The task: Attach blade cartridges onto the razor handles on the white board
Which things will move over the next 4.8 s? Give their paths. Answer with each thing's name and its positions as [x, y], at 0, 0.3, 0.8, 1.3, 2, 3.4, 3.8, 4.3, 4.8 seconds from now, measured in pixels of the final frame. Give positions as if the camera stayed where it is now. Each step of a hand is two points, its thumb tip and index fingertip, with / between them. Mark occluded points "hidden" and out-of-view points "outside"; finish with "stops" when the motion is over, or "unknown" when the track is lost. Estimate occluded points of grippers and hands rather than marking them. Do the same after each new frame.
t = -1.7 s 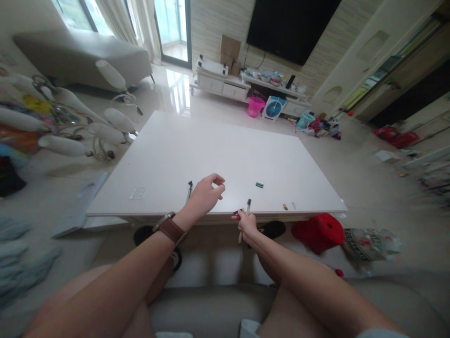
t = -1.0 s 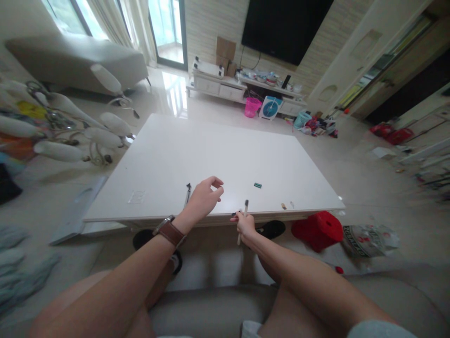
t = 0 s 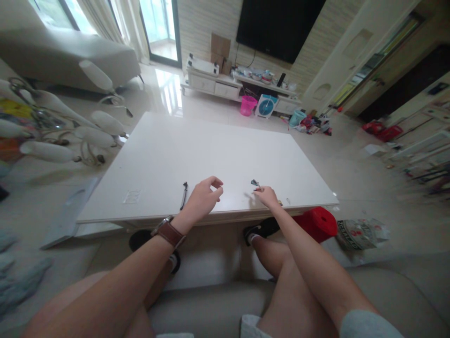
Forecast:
white toothbrush with dark bristles: [267, 193] [266, 194] [261, 194] [248, 194] [235, 200] stops
small dark green battery: [255, 192] [253, 191] [251, 191] [253, 186] [253, 186] [253, 186] [251, 186] [247, 193] [240, 185]
left hand: [221, 189]/[223, 188] [221, 189]/[223, 188] [221, 190]/[223, 189] [217, 190]/[219, 191] [184, 199]/[182, 197] unknown
right hand: [255, 193]/[255, 191] [255, 192]/[254, 193] [256, 195]/[250, 193] [245, 195]/[240, 193] [232, 204]/[224, 201] [230, 195]/[227, 195] [248, 194]/[248, 189] [251, 194]/[246, 194] [244, 186]/[239, 186]

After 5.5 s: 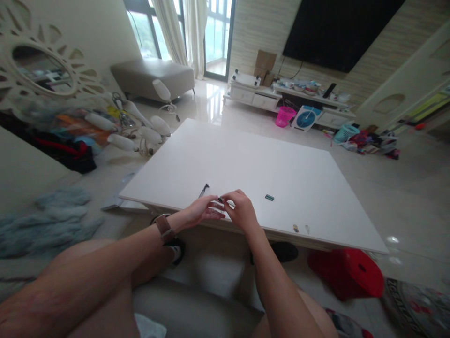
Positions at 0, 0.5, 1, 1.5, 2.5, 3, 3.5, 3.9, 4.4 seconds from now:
small dark green battery: [269, 198] [269, 198] [269, 198] [269, 198] [260, 205] [257, 207] [242, 195] [228, 198] [219, 203]
right hand: [225, 201]/[220, 201] [224, 201]/[221, 203] [226, 201]/[223, 204] [228, 199]/[226, 202] [260, 209]/[258, 208] [259, 209]/[257, 208] [244, 197]/[240, 194] [231, 198]/[230, 198] [224, 207]/[220, 207]

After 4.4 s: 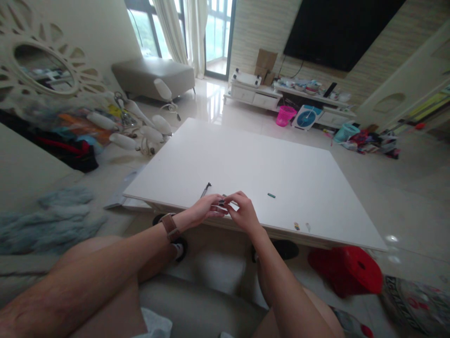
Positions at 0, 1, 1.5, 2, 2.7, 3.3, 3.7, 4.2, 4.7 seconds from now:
small dark green battery: [222, 205] [223, 204] [221, 201] [222, 201] [221, 198] [217, 192] [188, 173] hidden hidden
small dark green battery: [223, 201] [223, 200] [219, 197] [219, 196] [220, 193] [216, 186] [187, 169] hidden hidden
small dark green battery: [271, 195] [271, 195] [267, 203] [260, 198] [223, 201] [216, 196] [186, 177] hidden hidden
left hand: [225, 199]/[227, 202] [225, 203]/[226, 201] [219, 197]/[223, 196] [218, 193]/[223, 195] [223, 200]/[226, 193] [219, 197]/[220, 187] [194, 175]/[190, 167] [183, 185]/[176, 179] [193, 183]/[183, 174]
right hand: [228, 205]/[223, 205] [265, 207]/[266, 200] [267, 206]/[266, 203] [262, 199]/[260, 199] [226, 204]/[222, 206] [234, 201]/[230, 201] [229, 207]/[226, 208] [223, 211]/[220, 213] [213, 214]/[212, 206]

